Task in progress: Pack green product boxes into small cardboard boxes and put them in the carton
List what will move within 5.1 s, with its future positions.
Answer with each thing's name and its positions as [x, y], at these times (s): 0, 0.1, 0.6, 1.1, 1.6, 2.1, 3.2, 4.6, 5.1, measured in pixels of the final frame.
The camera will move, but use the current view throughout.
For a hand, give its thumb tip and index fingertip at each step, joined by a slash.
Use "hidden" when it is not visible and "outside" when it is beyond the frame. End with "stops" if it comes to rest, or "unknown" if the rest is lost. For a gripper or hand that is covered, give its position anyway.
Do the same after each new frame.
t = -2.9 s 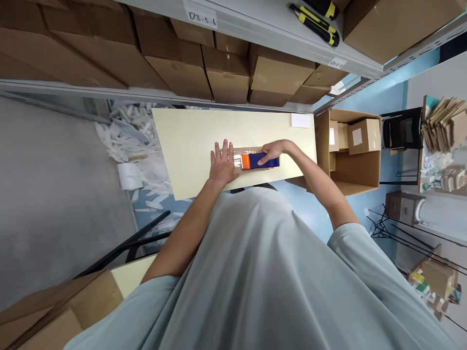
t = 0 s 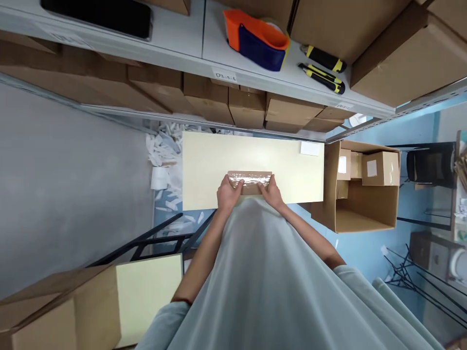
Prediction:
small cardboard box: [250, 182] [250, 182] [249, 182] [250, 161] [245, 174] [240, 169] stops
orange and blue tape dispenser: [257, 41] [257, 41] [257, 41] [257, 41] [257, 41] [250, 34] [273, 185] [286, 192] [290, 179]
left hand: [241, 179]/[230, 175] [247, 180]/[234, 177] [237, 180]/[231, 178] [225, 171]/[229, 164] [222, 166]/[227, 155] [259, 106]/[268, 88] [269, 201]/[267, 196] [262, 203]/[265, 204] [246, 187]/[247, 187]
right hand: [262, 182]/[271, 172] [260, 183]/[269, 175] [264, 181]/[267, 178] [266, 179]/[268, 176] [276, 148]/[276, 138] [259, 52]/[261, 32] [274, 197]/[272, 191] [293, 197]/[297, 193] [293, 185]/[296, 182]

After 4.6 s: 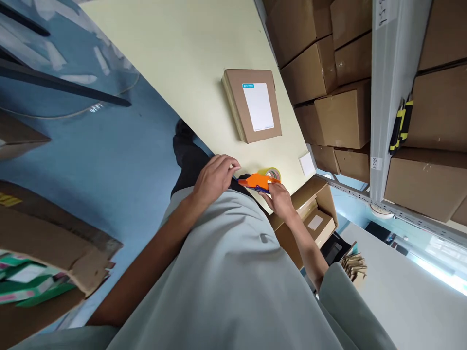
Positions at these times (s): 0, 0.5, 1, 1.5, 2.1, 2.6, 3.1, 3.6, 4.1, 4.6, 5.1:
small cardboard box: [252, 105] [252, 105] [252, 105] [268, 109] [267, 117] [264, 137] [256, 136] [261, 139] [267, 139] [256, 132] [255, 134]
orange and blue tape dispenser: [260, 181] [270, 175] [266, 176] [252, 173] [242, 167] [259, 171] [234, 176] [236, 180] [257, 176] [235, 174] [249, 197]
left hand: [232, 163]/[232, 167] [229, 128]/[228, 130] [238, 123]/[224, 109] [256, 126]/[246, 105] [259, 148]/[250, 108] [243, 162]/[255, 119] [276, 158]/[274, 129] [282, 155]/[272, 151] [269, 169]/[276, 159] [255, 160]/[253, 131] [245, 162]/[253, 136]
right hand: [260, 193]/[265, 193] [264, 183]/[268, 183] [261, 184]/[266, 181] [248, 181]/[252, 182] [240, 177]/[242, 176] [265, 183]/[261, 179] [239, 188]/[233, 184] [243, 194]/[240, 186] [262, 187]/[259, 183] [237, 185]/[233, 181] [253, 207]/[251, 204]

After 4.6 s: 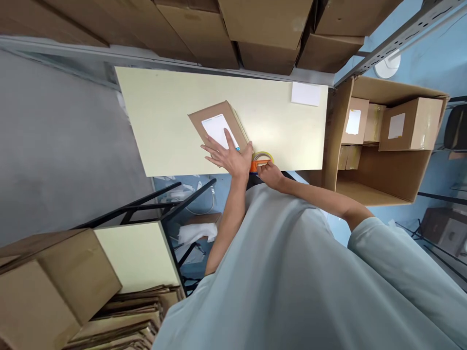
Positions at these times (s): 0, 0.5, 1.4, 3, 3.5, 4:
small cardboard box: [220, 131] [224, 132] [230, 143] stops
orange and blue tape dispenser: [260, 163] [287, 167] [265, 116] outside stops
left hand: [250, 145]/[223, 130] [248, 153]/[229, 133] [252, 151]/[234, 134] [226, 153]/[210, 146] [234, 160]/[212, 152] [237, 160]/[219, 154]
right hand: [263, 171]/[261, 170] [291, 173]/[291, 171] [266, 130]/[271, 122] [267, 128]/[265, 118] [252, 174]/[251, 163] [243, 156]/[246, 141]

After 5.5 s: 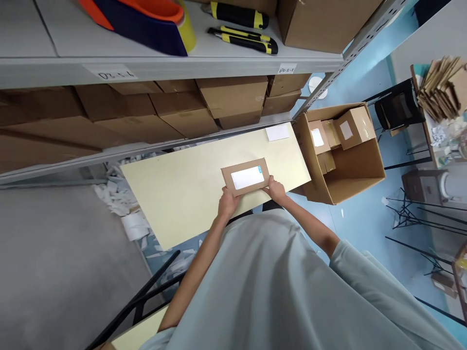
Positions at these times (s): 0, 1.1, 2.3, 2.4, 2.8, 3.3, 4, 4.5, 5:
white shipping label: [277, 132] [272, 132] [260, 133] [259, 134] [258, 135] [258, 136] [286, 166] [301, 149] [297, 157]
left hand: [246, 194]/[233, 188] [271, 146]/[262, 140] unknown

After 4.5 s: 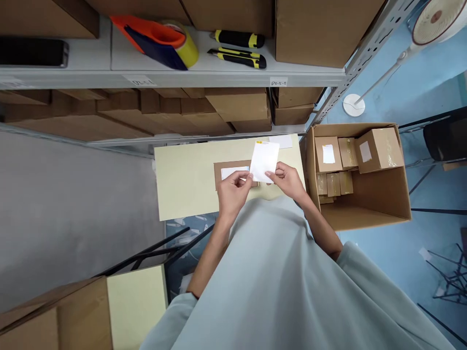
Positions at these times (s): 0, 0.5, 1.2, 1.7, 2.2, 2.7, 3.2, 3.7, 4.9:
white shipping label: [264, 161] [257, 168] [253, 164] [225, 180] [189, 192] [179, 192] [185, 178] [215, 171] [237, 173]
left hand: [253, 175]/[252, 176] [247, 183]/[244, 182] [241, 185]/[239, 186] [232, 189]/[231, 191] [167, 198]/[168, 199] unknown
right hand: [262, 171]/[271, 174] [255, 174]/[257, 172] [251, 169]/[254, 166] [227, 189]/[232, 189] [200, 189]/[207, 191] [180, 197]/[192, 199] [188, 185]/[204, 189] [219, 192]/[219, 196] [248, 180]/[249, 187]

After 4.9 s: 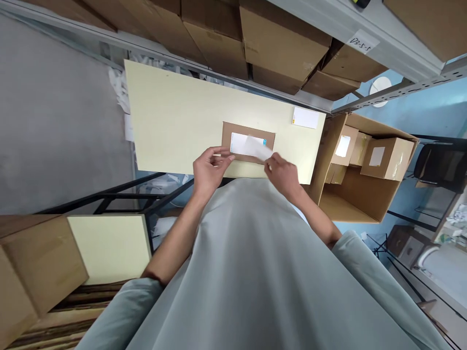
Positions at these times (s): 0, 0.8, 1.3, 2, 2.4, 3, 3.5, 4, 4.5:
white shipping label: [257, 149] [246, 150] [249, 146] stops
left hand: [232, 156]/[229, 154] [227, 154]/[227, 157] [232, 147]/[232, 148] [232, 144]/[233, 145] [232, 144]/[233, 145] [234, 148]/[234, 146] [249, 161]/[252, 145] [248, 150]/[245, 130] [252, 155]/[253, 138]
right hand: [269, 161]/[267, 168] [256, 149]/[256, 151] [255, 140]/[258, 142] [256, 138]/[256, 140] [257, 137]/[255, 141] [257, 143]/[258, 132] [248, 161]/[247, 148] [253, 152]/[256, 136] [256, 152]/[255, 137]

